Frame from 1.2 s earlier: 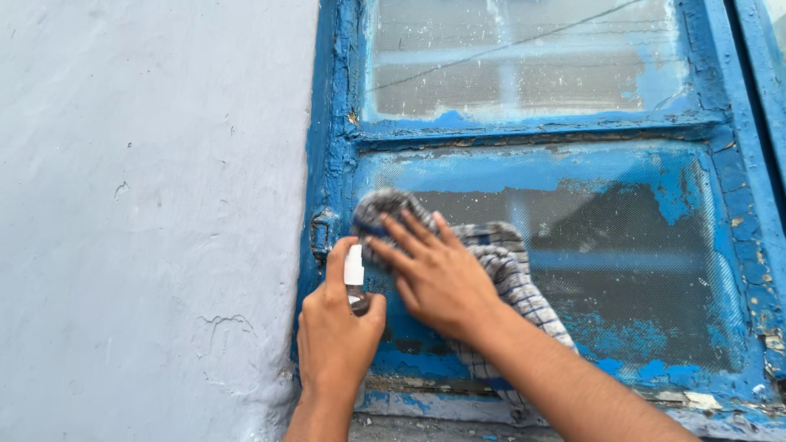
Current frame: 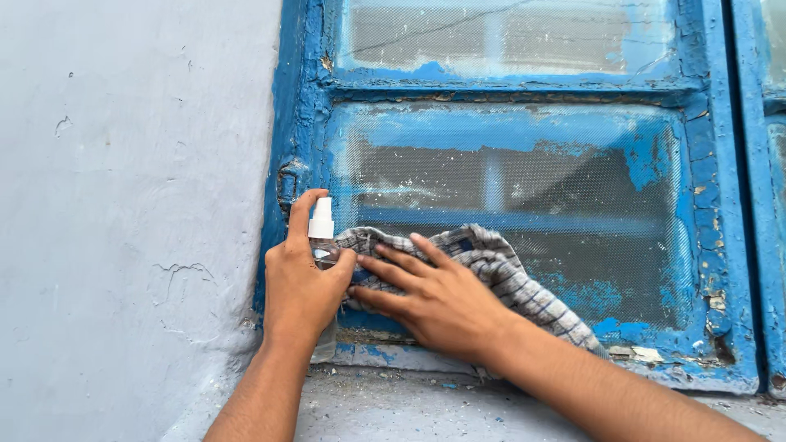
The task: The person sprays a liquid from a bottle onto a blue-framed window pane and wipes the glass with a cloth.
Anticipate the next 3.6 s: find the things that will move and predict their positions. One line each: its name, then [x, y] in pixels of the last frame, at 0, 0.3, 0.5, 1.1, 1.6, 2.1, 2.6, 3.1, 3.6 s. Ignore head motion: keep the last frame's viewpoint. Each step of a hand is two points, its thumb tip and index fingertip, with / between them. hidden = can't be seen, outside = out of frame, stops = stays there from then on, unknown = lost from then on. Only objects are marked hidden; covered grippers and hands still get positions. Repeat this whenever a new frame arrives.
small clear spray bottle with white nozzle: [323, 260] [323, 264] [325, 264] [320, 268] [323, 267] [321, 265] [365, 277] [362, 272] [350, 276]
grey checked cloth with blue stripe: [473, 285] [638, 247] [619, 251] [603, 253] [492, 281] [685, 243] [676, 308] [546, 301] [562, 299]
left hand: [344, 250]/[321, 191] [339, 254]/[319, 193] [346, 255]/[326, 195] [341, 259]/[320, 198] [344, 260]/[322, 199] [341, 260]/[320, 197] [386, 269]/[379, 203] [382, 269]/[372, 199] [373, 272]/[362, 206]
right hand: [385, 313]/[355, 285] [613, 152]/[627, 119] [554, 175]/[584, 135] [539, 176]/[532, 137] [418, 297]/[384, 268] [623, 168]/[619, 126] [626, 325]/[563, 299] [515, 336]/[435, 324] [491, 340]/[451, 311]

